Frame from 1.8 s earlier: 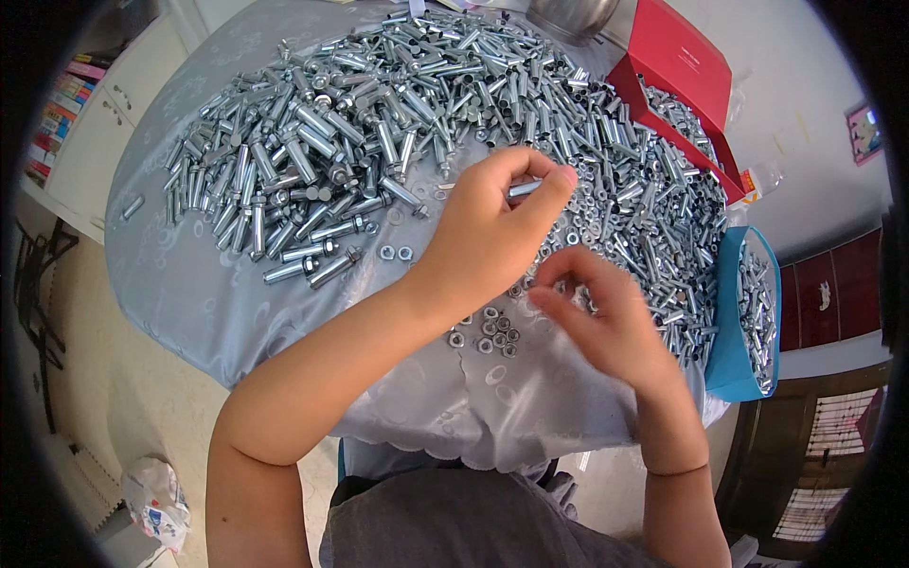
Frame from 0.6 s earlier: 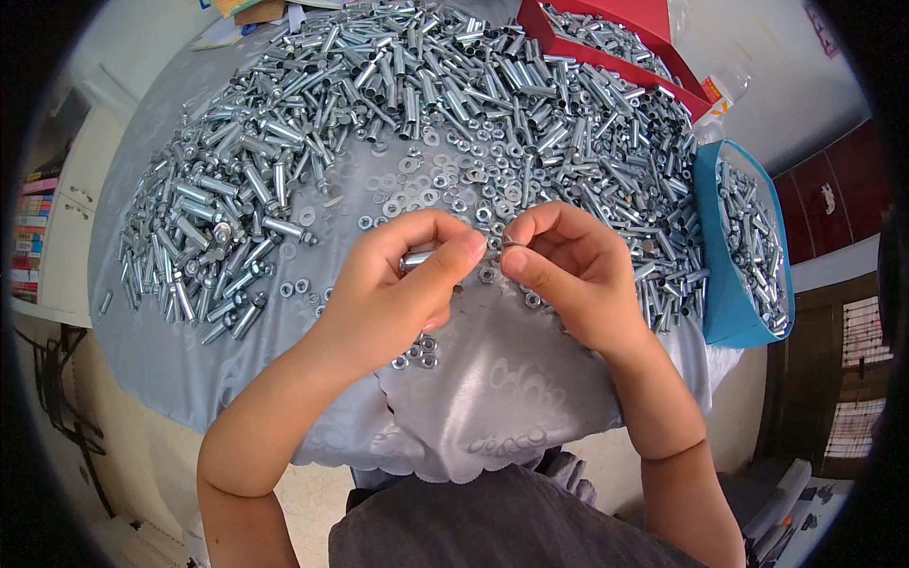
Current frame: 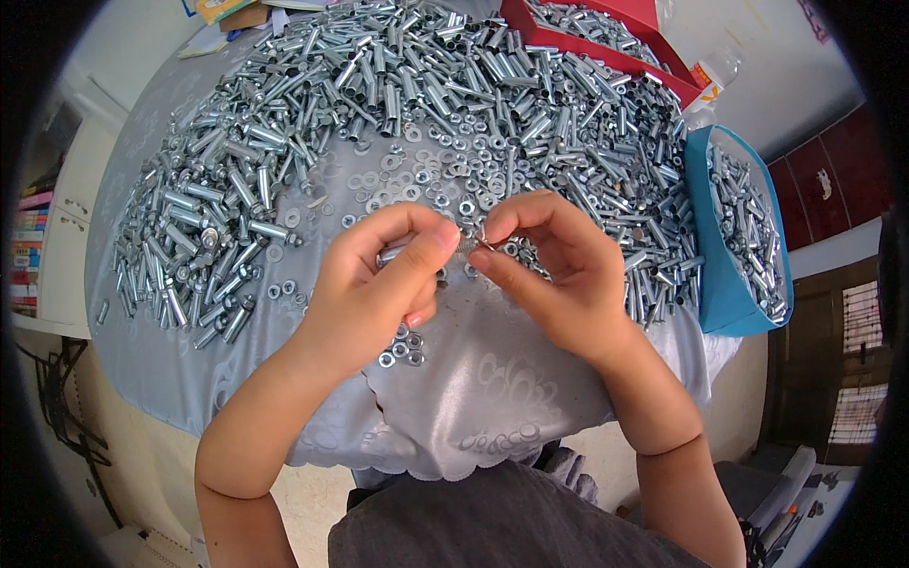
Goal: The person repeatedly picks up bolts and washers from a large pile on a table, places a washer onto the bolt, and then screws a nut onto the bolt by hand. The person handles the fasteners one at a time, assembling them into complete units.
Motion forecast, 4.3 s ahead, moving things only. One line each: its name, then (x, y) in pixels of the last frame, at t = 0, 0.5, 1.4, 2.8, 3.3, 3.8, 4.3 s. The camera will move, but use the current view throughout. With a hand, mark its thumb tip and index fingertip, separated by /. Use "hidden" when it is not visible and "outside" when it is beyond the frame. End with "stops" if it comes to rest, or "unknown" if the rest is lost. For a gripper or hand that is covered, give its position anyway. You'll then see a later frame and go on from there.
sleeved steel anchor bolt: (395, 253) (395, 252) (401, 266) (341, 208) (361, 229) (381, 250) (401, 269)
small steel washer: (480, 240) (469, 240) (467, 270) (359, 199) hidden hidden hidden
steel hex nut: hidden hidden hidden (414, 342) (423, 347) (498, 273) (478, 281)
left hand: (445, 230)/(451, 246) (441, 228)/(451, 244) (450, 259)/(456, 270) (343, 168)/(374, 193) (400, 186)/(411, 225) (457, 244)/(451, 263) (471, 249)/(470, 281)
right hand: (485, 260)/(493, 234) (480, 263)/(492, 244) (482, 284)/(491, 256) (439, 351)/(425, 329) (445, 356)/(446, 334) (496, 291)/(512, 254) (482, 298)/(495, 259)

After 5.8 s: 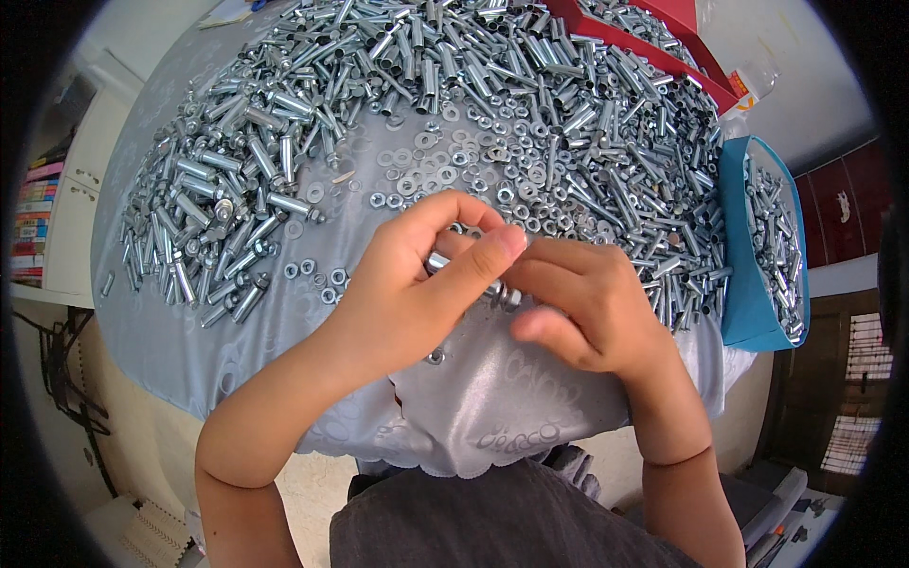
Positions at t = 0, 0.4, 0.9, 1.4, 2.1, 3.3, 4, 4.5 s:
left hand: (513, 236)/(499, 242) (508, 227)/(497, 235) (504, 224)/(494, 232) (498, 227)/(492, 227) (506, 236)/(492, 238) (515, 279)/(509, 274) (132, 104)/(158, 86) (368, 122)/(351, 83)
right hand: (503, 327)/(518, 283) (504, 307)/(511, 268) (519, 302)/(526, 264) (512, 304)/(517, 262) (502, 307)/(515, 292) (509, 322)/(503, 355) (663, 183)/(638, 155) (681, 165)/(684, 141)

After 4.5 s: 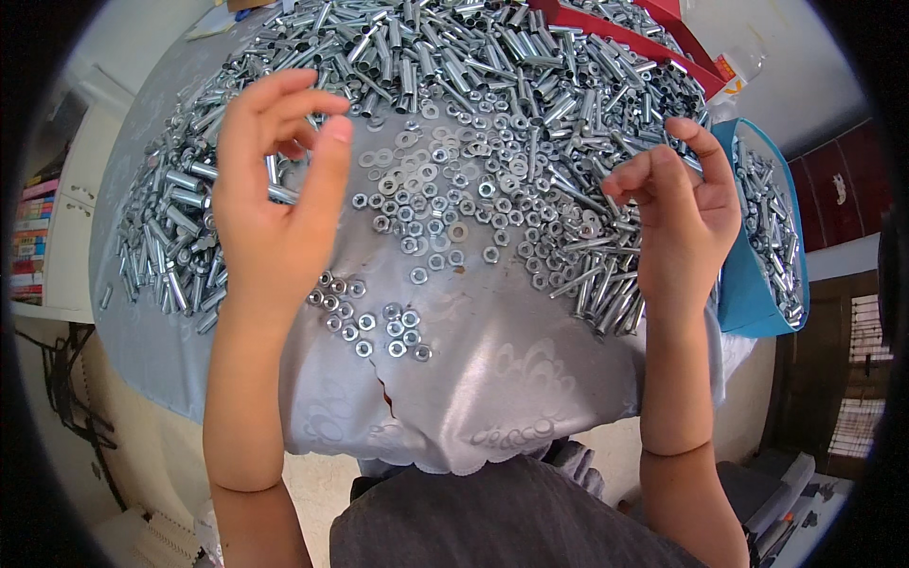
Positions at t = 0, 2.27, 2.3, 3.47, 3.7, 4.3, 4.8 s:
threaded steel bolt: hidden hidden hidden (491, 260) (466, 242) (471, 229) (461, 187)
steel sleeve tube: hidden hidden hidden hidden hidden (609, 180) (543, 219)
left hand: (341, 125)/(323, 88) (461, 255)/(465, 244) (462, 255)/(465, 244) (488, 277)/(484, 242) (480, 262)/(487, 221) (461, 228)/(465, 181) (425, 183)/(424, 161)
right hand: (661, 148)/(664, 125) (613, 187)/(623, 143) (614, 185)/(616, 138) (526, 265)/(525, 241) (530, 255)/(533, 207) (614, 200)/(625, 179) (535, 242)/(541, 205)

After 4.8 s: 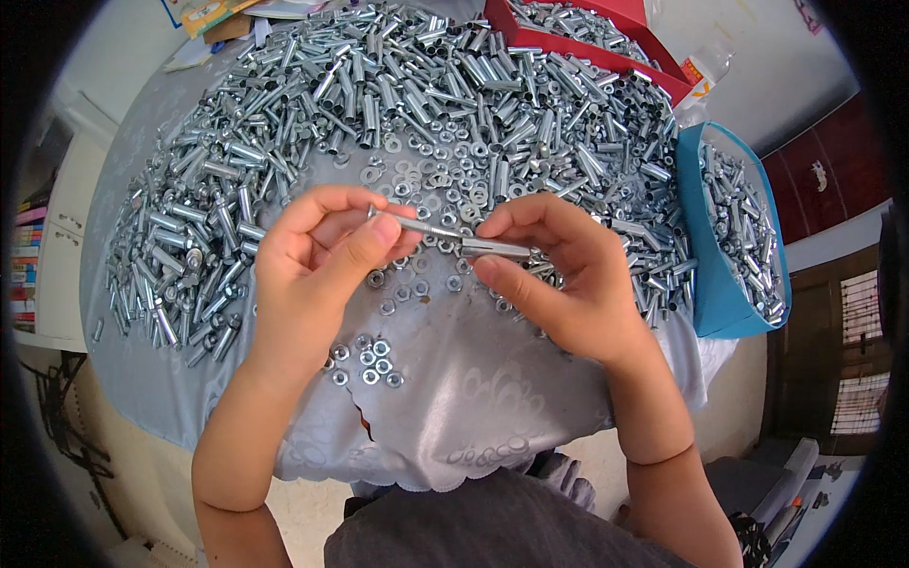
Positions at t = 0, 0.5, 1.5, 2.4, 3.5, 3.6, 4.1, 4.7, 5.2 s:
threaded steel bolt: (415, 224) (408, 231) (429, 274) (360, 205) (400, 241) (386, 228) (364, 211) (351, 203) (366, 206)
steel sleeve tube: (496, 248) (490, 253) (427, 274) (355, 205) (403, 240) (387, 228) (367, 211) (354, 202) (369, 205)
flat steel washer: hidden hidden hidden (424, 269) (429, 241) (414, 226) (390, 208) (375, 198) (388, 204)
left hand: (380, 224)/(380, 201) (372, 220)/(376, 201) (415, 258)/(405, 289) (310, 173)/(311, 260) (375, 200)/(356, 269) (355, 189)/(340, 261) (334, 177)/(319, 254) (327, 177)/(330, 241) (346, 178)/(336, 245)
right hand: (488, 271)/(494, 235) (480, 271)/(485, 238) (463, 291)/(463, 264) (446, 273)/(439, 255) (441, 254)/(442, 238) (446, 246)/(445, 226) (454, 226)/(417, 211) (447, 225)/(419, 210) (472, 218)/(464, 193)

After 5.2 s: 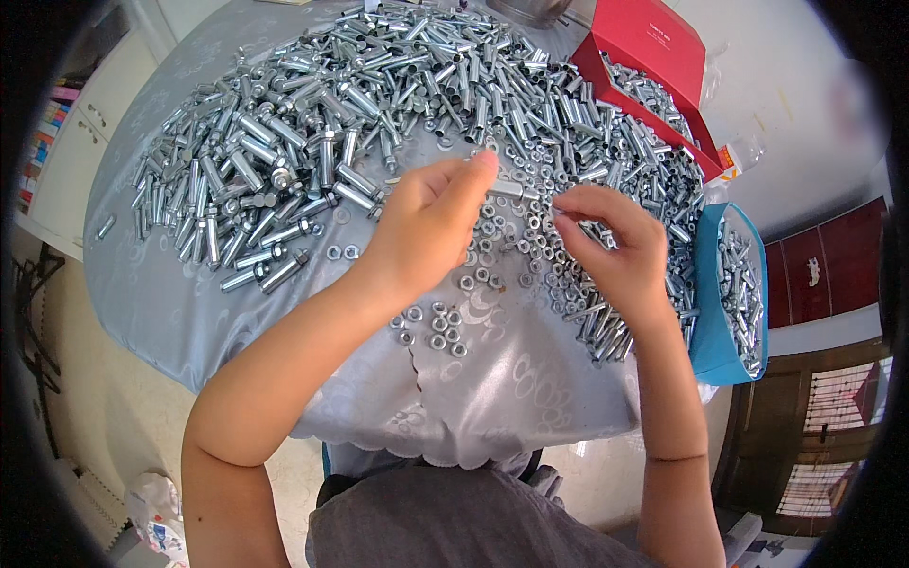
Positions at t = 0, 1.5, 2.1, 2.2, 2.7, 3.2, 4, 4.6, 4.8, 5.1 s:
threaded steel bolt: (503, 187) (524, 236) (527, 239) (528, 241) (534, 246) (534, 254) stops
steel sleeve tube: (506, 187) (525, 236) (531, 239) (530, 241) (537, 247) (537, 254) stops
flat steel washer: (523, 192) (546, 240) (546, 242) (546, 244) (549, 251) (549, 256) (554, 260) stops
steel hex nut: (555, 210) (572, 246) (557, 252) (556, 253) (555, 256) (556, 260) (567, 269) stops
left hand: (493, 158)/(460, 211) (511, 202)/(485, 257) (518, 213)/(493, 259) (518, 217)/(497, 265) (527, 229)/(496, 270) (531, 236)/(494, 270) (528, 221)/(502, 268) (524, 220)/(506, 263) (527, 223)/(506, 266) (528, 218)/(513, 271)
right hand: (562, 227)/(563, 205) (578, 266)/(578, 241) (563, 271)/(565, 250) (561, 271)/(563, 251) (561, 271)/(563, 251) (560, 276)/(563, 246) (563, 286)/(582, 252) (558, 282)/(566, 248) (558, 287)/(568, 249) (551, 288)/(568, 252)

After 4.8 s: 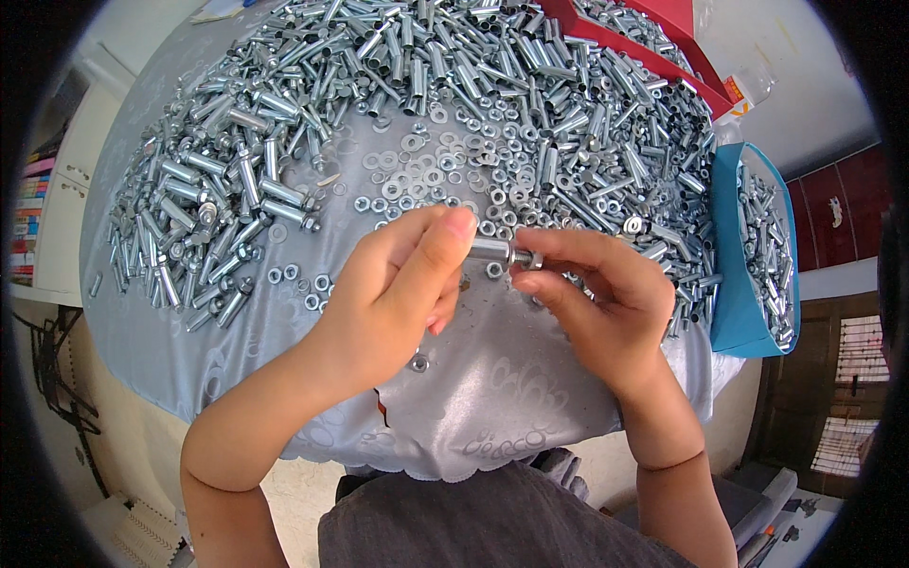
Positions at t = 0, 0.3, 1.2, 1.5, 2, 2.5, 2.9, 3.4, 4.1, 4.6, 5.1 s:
threaded steel bolt: (484, 248) (482, 248) (488, 254) (492, 266) (494, 267) (496, 272) (504, 282) (505, 278) (503, 286) (508, 293) hidden
steel sleeve tube: (489, 248) (486, 248) (492, 254) (496, 266) (499, 267) (500, 272) (509, 284) (510, 278) (507, 287) (514, 295) hidden
flat steel washer: (511, 253) (510, 252) (515, 258) (517, 275) (521, 273) (524, 279) (532, 290) (533, 283) (529, 294) (535, 301) hidden
steel hex nut: (535, 261) (531, 259) (533, 263) (534, 282) (535, 278) (536, 285) (543, 294) (543, 287) (537, 297) (544, 305) hidden
left hand: (458, 213)/(447, 268) (454, 209)/(454, 274) (460, 212)/(442, 279) (467, 227)/(476, 284) (466, 225)/(453, 284) (473, 229)/(482, 284) (481, 249)/(484, 297) (481, 246)/(481, 294) (482, 262)/(466, 304) (487, 280)/(466, 304) (262, 117)/(301, 167)
right hand: (520, 283)/(527, 233) (510, 287)/(530, 236) (524, 295)/(544, 242) (512, 311)/(531, 258) (508, 324)/(531, 236) (506, 316)/(519, 253) (513, 330)/(528, 253) (516, 316)/(526, 255) (508, 308)/(521, 292) (508, 336)/(528, 316) (610, 208)/(561, 272)

